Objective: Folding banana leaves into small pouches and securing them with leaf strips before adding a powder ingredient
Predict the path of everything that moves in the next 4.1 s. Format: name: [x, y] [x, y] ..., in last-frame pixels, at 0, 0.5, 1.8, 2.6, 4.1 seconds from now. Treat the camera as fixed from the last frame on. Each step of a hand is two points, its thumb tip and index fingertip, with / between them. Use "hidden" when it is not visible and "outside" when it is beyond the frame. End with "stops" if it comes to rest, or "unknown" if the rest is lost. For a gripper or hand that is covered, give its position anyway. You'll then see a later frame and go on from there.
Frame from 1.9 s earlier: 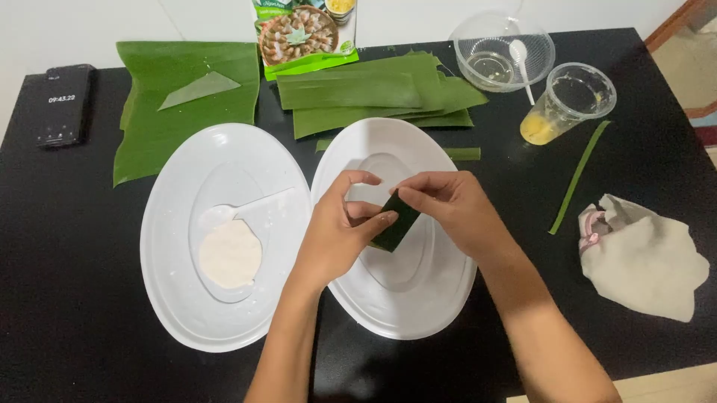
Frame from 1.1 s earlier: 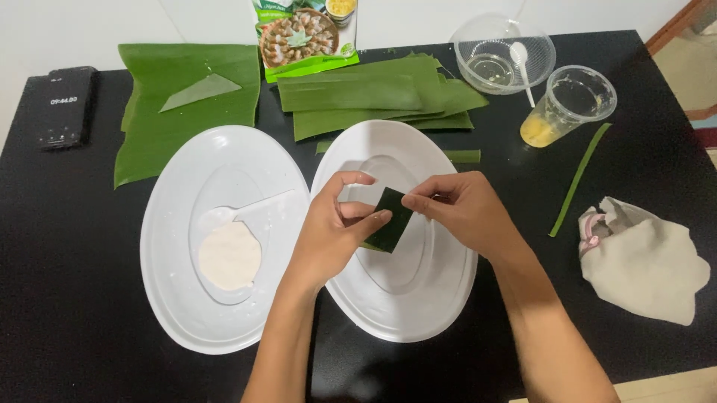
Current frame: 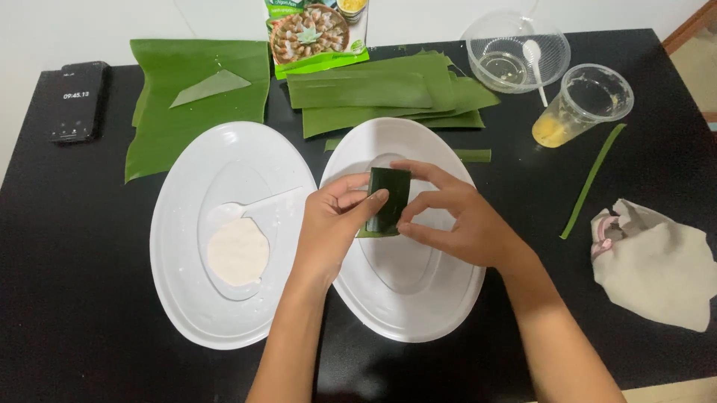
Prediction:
banana leaf strip: [388, 201] [426, 209] [404, 187] [403, 200] [396, 202]
left hand: [391, 193]/[388, 176] [414, 211]/[387, 166] [399, 205]/[398, 198] [398, 202]/[401, 196] [379, 193]/[383, 188]
right hand: [401, 229]/[398, 224] [442, 163]/[433, 171] [417, 199]/[411, 179] [419, 199]/[416, 190] [433, 185]/[436, 188]

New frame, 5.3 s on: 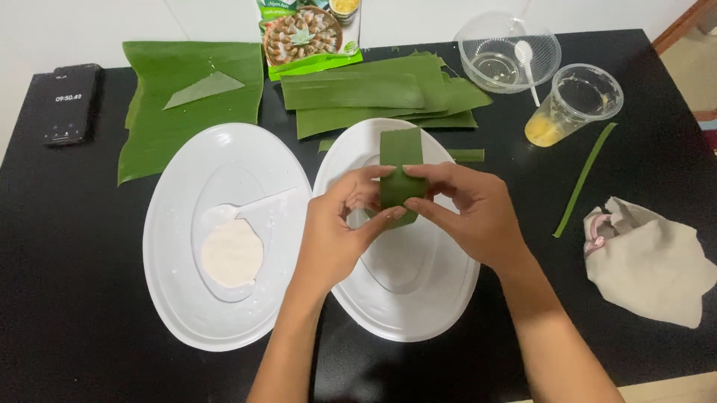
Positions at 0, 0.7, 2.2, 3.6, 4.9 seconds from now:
banana leaf strip: [401, 179] [397, 181] [404, 237] [373, 199] [415, 249]
left hand: [402, 213]/[392, 172] [391, 198]/[391, 186] [392, 209]/[395, 206] [344, 183]/[351, 175] [402, 224]/[402, 231]
right hand: [414, 206]/[409, 167] [411, 204]/[404, 178] [408, 207]/[401, 200] [429, 186]/[418, 187] [416, 235]/[431, 245]

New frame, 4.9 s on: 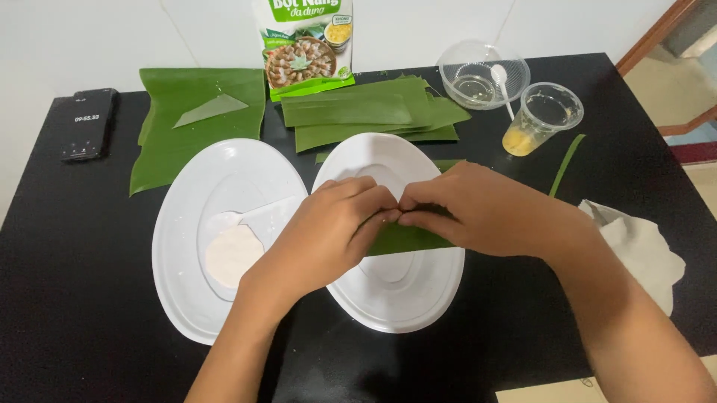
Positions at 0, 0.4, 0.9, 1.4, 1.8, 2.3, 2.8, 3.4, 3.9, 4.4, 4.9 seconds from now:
banana leaf strip: [401, 235] [397, 237] [388, 236] [393, 238] [392, 240] [389, 238] [385, 247] [382, 240] [370, 227] [380, 239] [373, 222]
left hand: [389, 212]/[389, 219] [392, 218]/[395, 230] [389, 204]/[388, 220] [391, 242]/[379, 242] [394, 238]/[394, 247] [398, 226]/[398, 239] [404, 264]/[352, 256] [404, 251]/[396, 259] [399, 229]/[398, 239] [404, 263]/[371, 266] [398, 241]/[374, 248]
right hand: [401, 223]/[415, 233] [403, 231]/[400, 230] [392, 220]/[400, 218] [399, 238]/[397, 230] [401, 244]/[400, 244] [402, 239]/[402, 233] [408, 261]/[410, 261] [410, 247]/[407, 249] [410, 221]/[405, 224] [408, 265]/[410, 259] [402, 243]/[406, 238]

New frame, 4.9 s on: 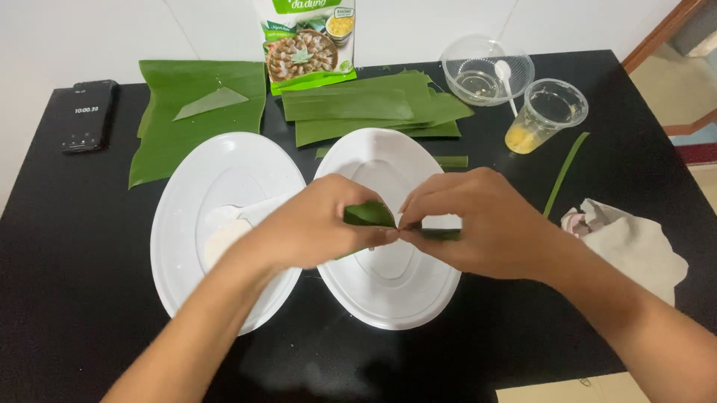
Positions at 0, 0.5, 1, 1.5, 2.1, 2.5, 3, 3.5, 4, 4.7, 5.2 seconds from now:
banana leaf strip: [372, 217] [360, 190] [383, 206] [392, 231] [384, 230] [386, 222] [386, 243] [381, 250] [377, 243] [374, 246] [362, 234]
small torn banana leaf piece: hidden [403, 171] [379, 168] stops
left hand: [396, 237]/[372, 244] [380, 201]/[365, 154] [356, 197]/[362, 206] [378, 212]/[391, 211] [384, 209]/[398, 212] [381, 195]/[391, 206] [385, 234]/[391, 228] [390, 235]/[394, 235] [392, 228]/[398, 228] [399, 250]/[388, 257] [394, 234]/[396, 234]
right hand: [401, 239]/[405, 234] [394, 142]/[410, 110] [416, 185]/[414, 182] [397, 216]/[386, 222] [397, 217]/[392, 219] [398, 215]/[398, 209] [406, 233]/[389, 237] [406, 237]/[391, 243] [404, 237]/[392, 235] [412, 246]/[402, 255] [405, 237]/[399, 236]

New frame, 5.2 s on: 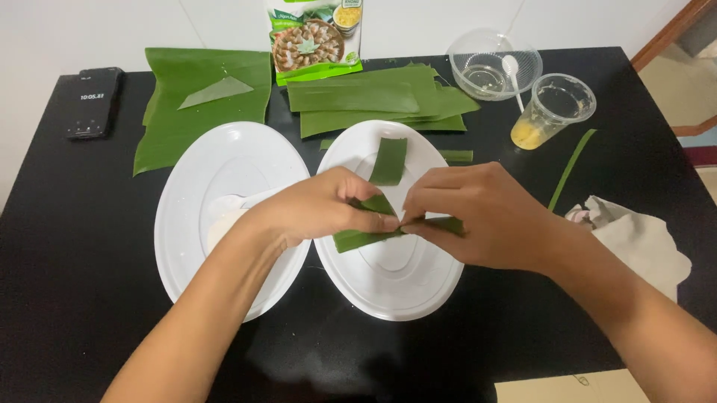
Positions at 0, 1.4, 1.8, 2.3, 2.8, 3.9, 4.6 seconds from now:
banana leaf strip: [367, 224] [371, 214] [360, 201] [362, 186] [356, 181] [228, 175] [89, 200]
small torn banana leaf piece: hidden [416, 217] [403, 167] [393, 165] stops
plastic cup with yellow filling: [553, 111] [553, 111] [553, 111] [545, 102] [541, 140] stops
white plastic spoon: [252, 198] [252, 198] [252, 198] [252, 198] [252, 198] hidden [254, 217]
left hand: [400, 224]/[402, 225] [383, 220]/[382, 227] [367, 203]/[375, 196] [372, 183]/[384, 188] [361, 183]/[364, 188] [247, 179]/[250, 180] [116, 212]/[111, 197]
right hand: [411, 227]/[405, 226] [394, 222]/[391, 216] [384, 167]/[385, 166] [553, 120]/[562, 100] [510, 110]/[513, 98] [275, 200]/[278, 195] [295, 216]/[278, 213]

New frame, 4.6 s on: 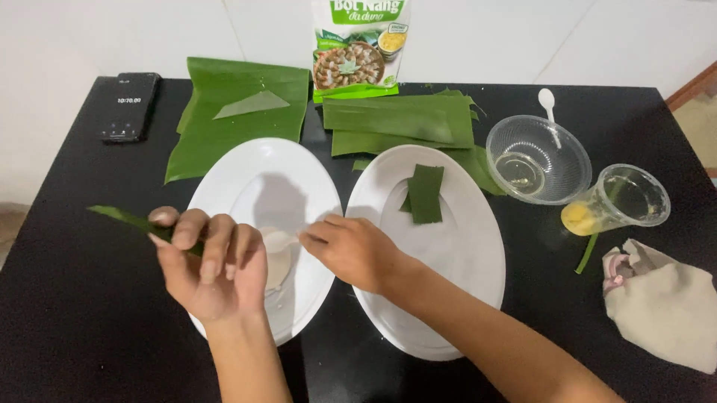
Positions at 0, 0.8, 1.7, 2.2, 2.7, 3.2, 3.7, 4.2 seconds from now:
banana leaf strip: [140, 224] [405, 233] [428, 259] [428, 259] [427, 261] [429, 261] [427, 259] [425, 257]
plastic cup with yellow filling: [614, 201] [614, 201] [614, 201] [614, 201] [614, 201] [614, 201] [614, 201] [663, 192]
white plastic spoon: [286, 240] [533, 148] [454, 258] [458, 265] [462, 251] [486, 249] [677, 191] [625, 199]
left hand: [163, 236]/[162, 222] [385, 232]/[394, 240] [404, 275]/[411, 272] [390, 284]/[411, 267] [401, 282]/[411, 268] [406, 282]/[415, 267] [495, 235]/[502, 221] [614, 180]/[585, 188]
right hand: [324, 240]/[308, 236] [573, 160]/[556, 159] [502, 271]/[474, 253] [490, 277]/[471, 262] [491, 269]/[473, 254] [531, 259]/[514, 248] outside/[705, 187] [651, 199]/[638, 200]

